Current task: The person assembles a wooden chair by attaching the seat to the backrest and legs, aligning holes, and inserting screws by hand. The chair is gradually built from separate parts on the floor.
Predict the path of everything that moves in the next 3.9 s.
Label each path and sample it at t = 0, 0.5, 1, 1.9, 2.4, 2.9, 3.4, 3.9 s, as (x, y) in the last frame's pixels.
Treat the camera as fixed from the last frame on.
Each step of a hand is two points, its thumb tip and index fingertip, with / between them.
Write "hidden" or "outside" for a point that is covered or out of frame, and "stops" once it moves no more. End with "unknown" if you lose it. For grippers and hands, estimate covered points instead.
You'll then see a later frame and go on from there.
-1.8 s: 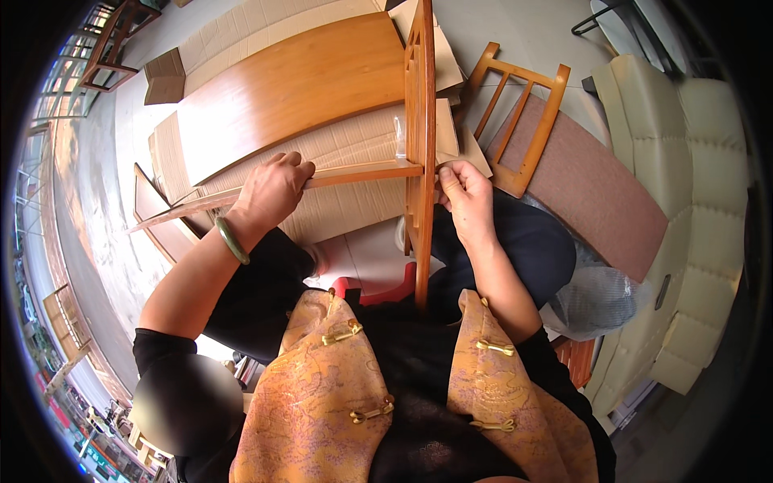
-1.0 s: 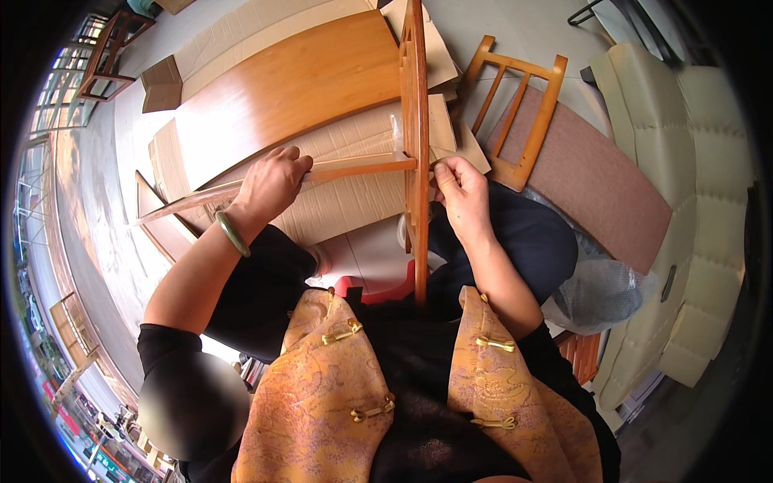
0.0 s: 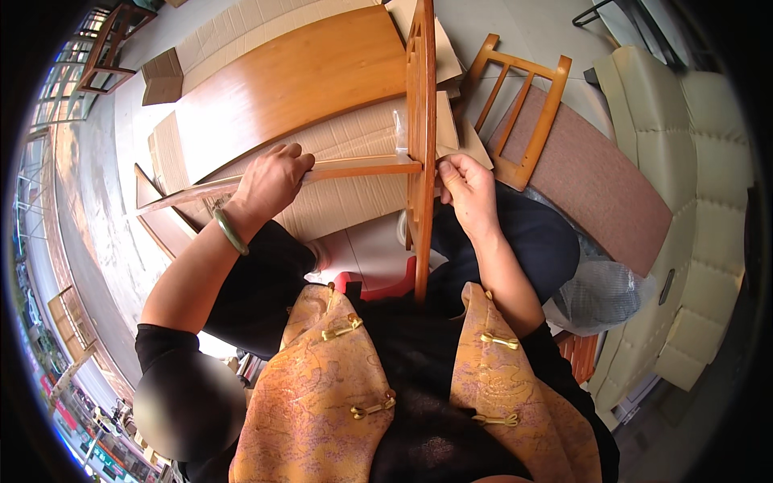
long wooden shelf panel: (309, 173) (310, 169) (303, 167) (304, 169) (311, 166) (317, 165) (317, 164) (268, 165)
left hand: (302, 170)/(301, 169) (301, 166)/(303, 166) (292, 173)/(298, 167) (295, 170)/(298, 166) (299, 166)/(302, 162) (305, 163)/(307, 161) (314, 160)/(309, 159) (331, 152)/(338, 149)

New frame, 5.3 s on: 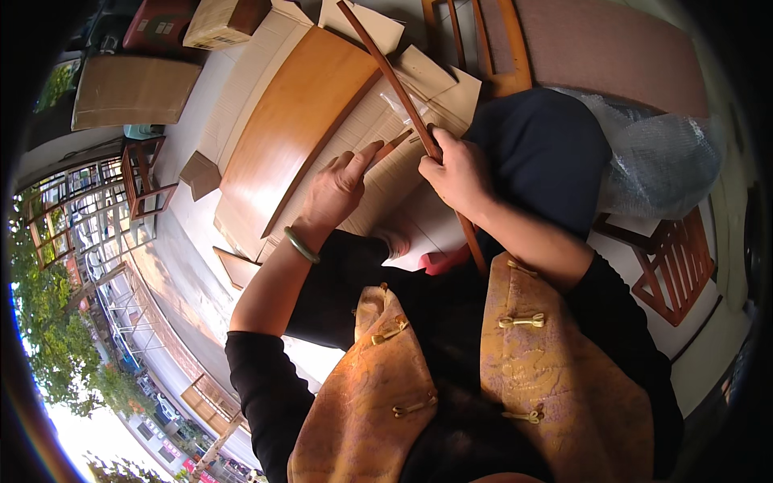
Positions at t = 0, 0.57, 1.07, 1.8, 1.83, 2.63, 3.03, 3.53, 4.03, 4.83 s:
long wooden shelf panel: (372, 158) (383, 163) (368, 172) (410, 167) (407, 172) (337, 225) stops
slatted wooden side frame: (420, 127) (416, 131) (409, 133) (426, 124) (427, 125) (436, 121) (439, 120) (436, 125) (401, 130) (382, 101)
small metal screw: hidden hidden hidden (418, 140) (419, 140) hidden hidden (458, 106) (607, 150) hidden
left hand: (359, 173)/(379, 145) (369, 178)/(392, 146) (350, 189)/(369, 158) (395, 183)/(407, 159) (399, 179)/(409, 155) (426, 140)/(418, 135) (438, 152)/(425, 134) (459, 161)/(426, 133) (436, 173)/(427, 171) (403, 209)/(398, 196)
right hand: (426, 156)/(434, 148) (424, 162)/(430, 139) (420, 168)/(428, 149) (437, 132)/(432, 130) (437, 133)/(434, 130) (437, 125)/(433, 127) (443, 112)/(451, 124) (471, 89)/(459, 107) (609, 130)/(599, 132) (526, 173)/(528, 169)

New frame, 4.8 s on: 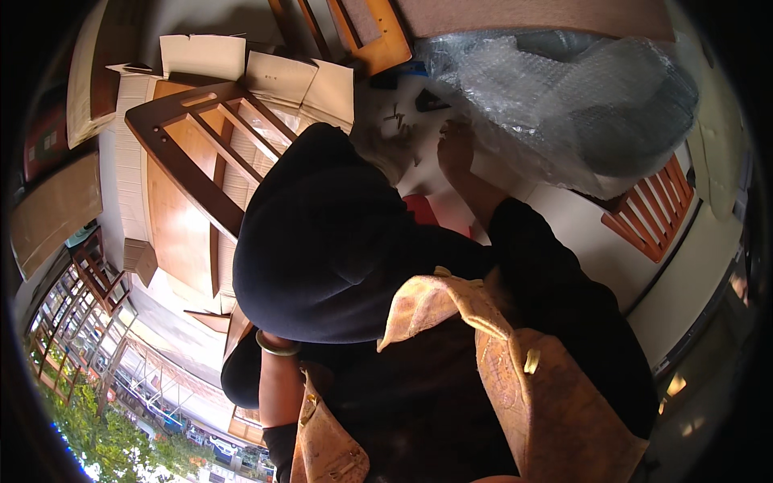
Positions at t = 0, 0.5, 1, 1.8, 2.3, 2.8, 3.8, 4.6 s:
long wooden shelf panel: (238, 328) (238, 328) (238, 328) (231, 323) (231, 331) (222, 331) (218, 328) (210, 330)
slatted wooden side frame: (223, 163) (223, 170) (227, 173) (284, 174) (305, 156) (284, 159) (287, 152) (297, 147)
small metal screw: hidden hidden hidden (441, 9) (309, 162) (285, 168) (288, 163) hidden
left hand: (286, 283)/(283, 257) (290, 289)/(289, 262) (289, 277)/(290, 251) (269, 274)/(267, 260) (267, 260)/(264, 245) (254, 259)/(249, 245) (254, 264)/(252, 247) (247, 256)/(244, 238)
right hand: (439, 135)/(441, 129) (413, 156)/(419, 151) (407, 137)/(406, 133) (433, 39)/(423, 34) (315, 172)/(315, 170) (295, 171)/(285, 165) (284, 165)/(297, 167) (287, 150)/(303, 158)

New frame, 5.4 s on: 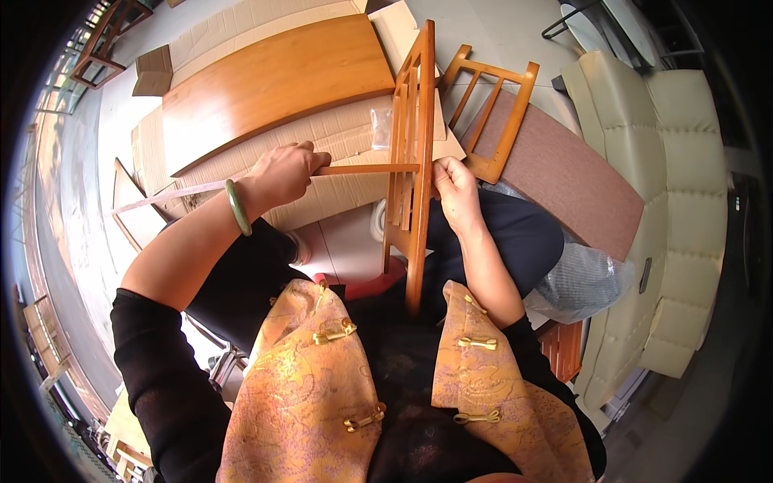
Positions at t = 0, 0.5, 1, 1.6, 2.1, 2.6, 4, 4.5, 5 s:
long wooden shelf panel: (251, 180) (248, 178) (249, 177) (237, 165) (250, 195) (238, 203) (265, 165) stops
slatted wooden side frame: (417, 159) (417, 159) (419, 155) (420, 161) (419, 170) (409, 105) (404, 175) stops
left hand: (303, 175)/(325, 166) (308, 175)/(321, 165) (309, 169)/(321, 159) (310, 153)/(328, 152) (319, 184)/(332, 179) (330, 191)/(338, 184) (301, 160)/(317, 163) stops
right hand: (432, 164)/(427, 172) (435, 165)/(427, 170) (437, 149)/(430, 162) (447, 140)/(429, 139) (340, 118)/(340, 114) (359, 161)/(361, 163) (393, 176)/(395, 181) (397, 171)/(398, 177) (391, 174)/(390, 180)

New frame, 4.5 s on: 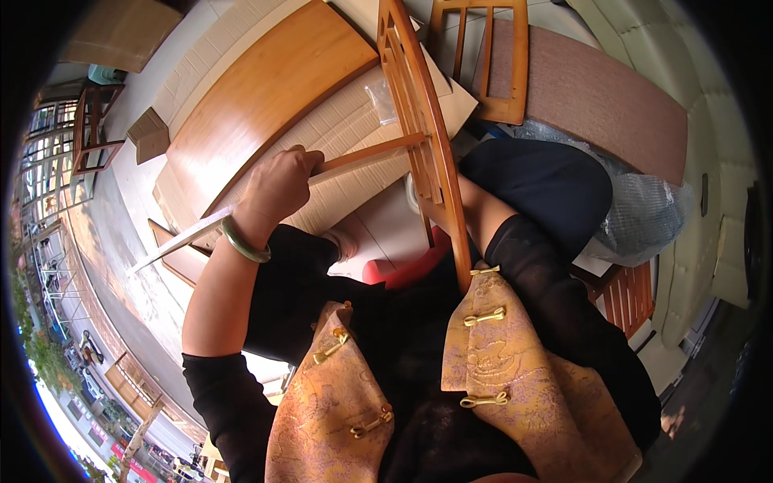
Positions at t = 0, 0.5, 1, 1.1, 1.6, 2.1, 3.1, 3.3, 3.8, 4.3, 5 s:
long wooden shelf panel: (268, 190) (269, 189) (273, 190) (272, 190) (272, 191) (275, 194) (295, 185) (297, 185) (309, 185) stops
slatted wooden side frame: (426, 135) (428, 135) (422, 136) (422, 136) (422, 137) (414, 134) (397, 140) (400, 141) (405, 146) stops
left hand: (299, 174)/(314, 171) (301, 175)/(318, 170) (300, 174)/(316, 171) (300, 173)/(316, 171) (300, 173)/(315, 172) (301, 179)/(311, 178) (295, 190)/(301, 181) (296, 191)/(302, 184) (294, 199)/(303, 189) (287, 200)/(298, 193) (293, 201)/(301, 195)
right hand: (415, 139)/(419, 145) (412, 143)/(413, 149) (412, 148)/(414, 152) (412, 149)/(414, 151) (408, 149)/(410, 150) (414, 146)/(411, 149) (409, 149)/(409, 155) (409, 149)/(411, 158) (407, 155)/(408, 161) stops

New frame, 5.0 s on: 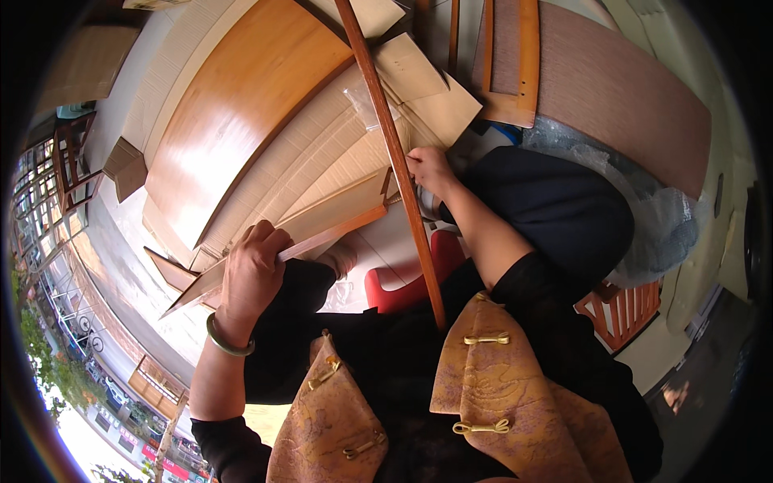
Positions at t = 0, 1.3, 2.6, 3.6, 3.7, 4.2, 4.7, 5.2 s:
long wooden shelf panel: (294, 235) (205, 262) (154, 219) (159, 210) (159, 212) (158, 212) (152, 216) (147, 237)
slatted wooden side frame: (395, 153) (344, 100) (225, 108) (247, 102) (251, 100) (231, 114) (291, 116) (231, 133)
left hand: (279, 253)/(286, 247) (204, 244)/(213, 224) (193, 144)/(179, 143) (206, 124)/(192, 126) (206, 123)/(192, 125) (200, 126)/(187, 124) (193, 145)/(180, 147) (180, 147)/(170, 137)
right hand: (402, 161)/(404, 168) (356, 151)/(356, 160) (224, 94)/(218, 86) (239, 69)/(249, 79) (243, 63)/(255, 79) (310, 92)/(310, 95) (291, 105)/(302, 114) (487, 196)/(486, 204)

